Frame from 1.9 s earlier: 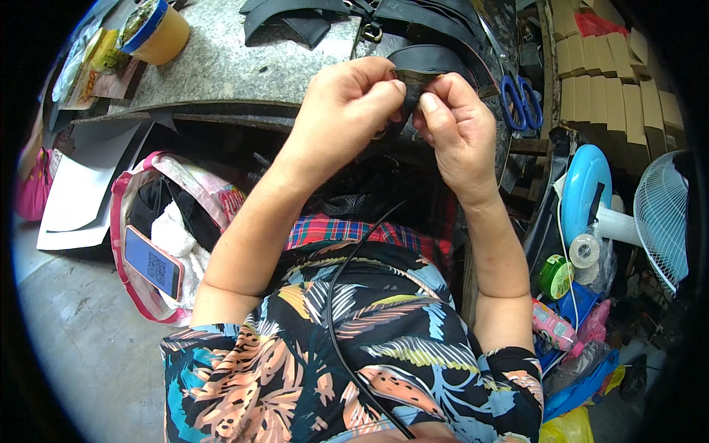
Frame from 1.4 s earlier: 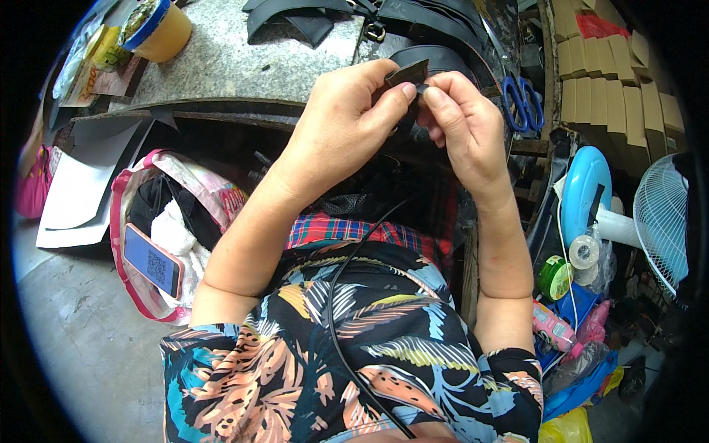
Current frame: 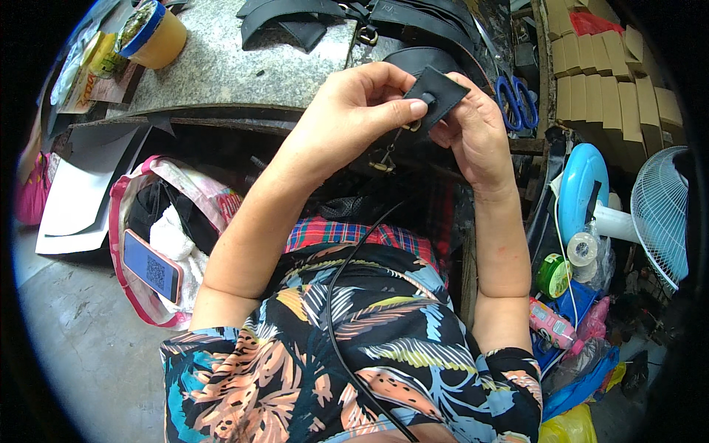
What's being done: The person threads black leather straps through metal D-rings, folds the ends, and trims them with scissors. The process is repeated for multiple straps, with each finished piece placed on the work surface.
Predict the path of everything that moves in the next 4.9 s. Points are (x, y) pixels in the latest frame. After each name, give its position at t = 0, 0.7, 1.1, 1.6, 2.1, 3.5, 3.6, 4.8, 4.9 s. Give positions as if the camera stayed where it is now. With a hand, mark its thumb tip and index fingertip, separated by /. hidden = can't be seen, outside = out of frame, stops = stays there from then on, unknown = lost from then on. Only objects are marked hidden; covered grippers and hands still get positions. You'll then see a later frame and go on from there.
black leather strap with metal rings: (430, 95) (422, 87) (413, 103) (408, 103) (415, 102) (428, 71) (427, 70) (373, 65) (372, 65)
blue-handled scissors: (508, 86) (508, 86) (508, 86) (508, 86) (508, 86) (508, 86) (508, 86) (520, 88) (522, 106)
left hand: (421, 107)/(420, 93) (413, 90)/(411, 87) (413, 91)/(412, 91) (414, 91)/(418, 93) (414, 113)/(407, 103) (418, 73)/(414, 63) (420, 66)/(414, 55) (347, 60)/(353, 58) (340, 54)/(353, 54)
right hand: (451, 86)/(428, 90) (420, 99)/(433, 96) (431, 98)/(427, 98) (430, 104)/(430, 95) (425, 111)/(429, 100) (427, 95)/(435, 87) (432, 90)/(436, 83) (513, 107)/(514, 94) (509, 138)/(511, 114)

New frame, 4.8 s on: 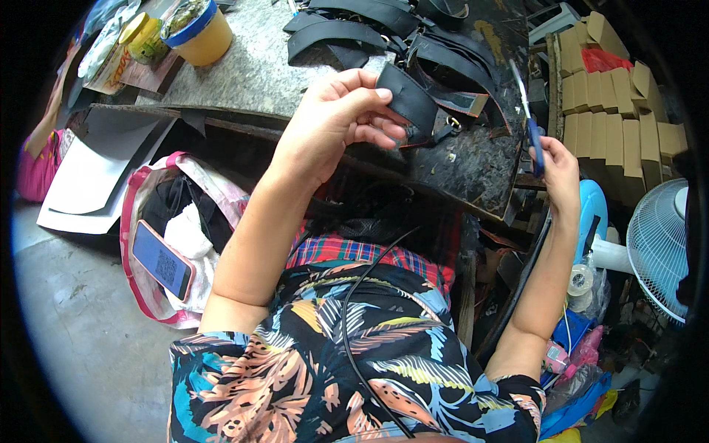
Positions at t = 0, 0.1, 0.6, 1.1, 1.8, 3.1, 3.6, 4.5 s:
black leather strap with metal rings: (410, 100) (409, 99) (459, 88) (456, 98) (446, 101) (454, 94) (438, 132) (445, 133)
blue-handled scissors: (532, 127) (532, 145) (521, 176) (526, 183) (525, 182) (528, 131) stops
left hand: (388, 92)/(392, 90) (383, 85)/(392, 87) (454, 82)/(452, 79) (458, 84)/(456, 80) (452, 79)/(454, 83) (422, 128)/(430, 99) (430, 140)/(436, 126) (431, 151)/(439, 130)
right hand: (524, 145)/(525, 132) (519, 174)/(521, 152) (511, 206)/(538, 183) (518, 211)/(528, 193) (514, 200)/(524, 192) (456, 132)/(463, 124) (485, 130)/(457, 104) (466, 139)/(465, 139)

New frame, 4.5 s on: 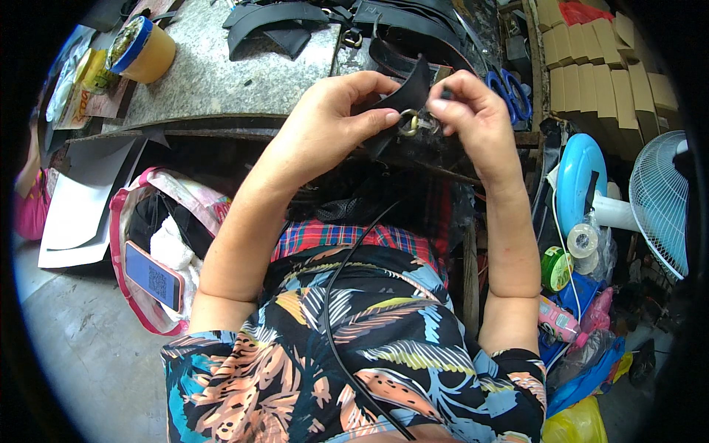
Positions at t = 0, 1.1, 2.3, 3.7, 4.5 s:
black leather strap with metal rings: (408, 97) (391, 107) (409, 98) (410, 88) (406, 68)
left hand: (394, 119)/(402, 96) (388, 135)/(390, 115) (395, 83)/(417, 75) (415, 134)/(410, 73) (411, 75)/(404, 55)
right hand: (434, 101)/(433, 101) (429, 92)/(426, 86) (408, 127)/(402, 117) (426, 78)/(415, 84) (410, 60)/(419, 55)

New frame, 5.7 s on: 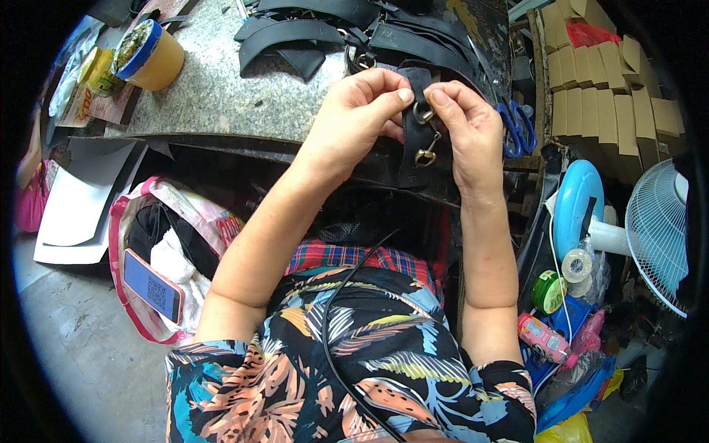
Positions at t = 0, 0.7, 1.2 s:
right hand: (432, 92)/(422, 92) (439, 96)/(436, 90) (433, 91)/(425, 86)

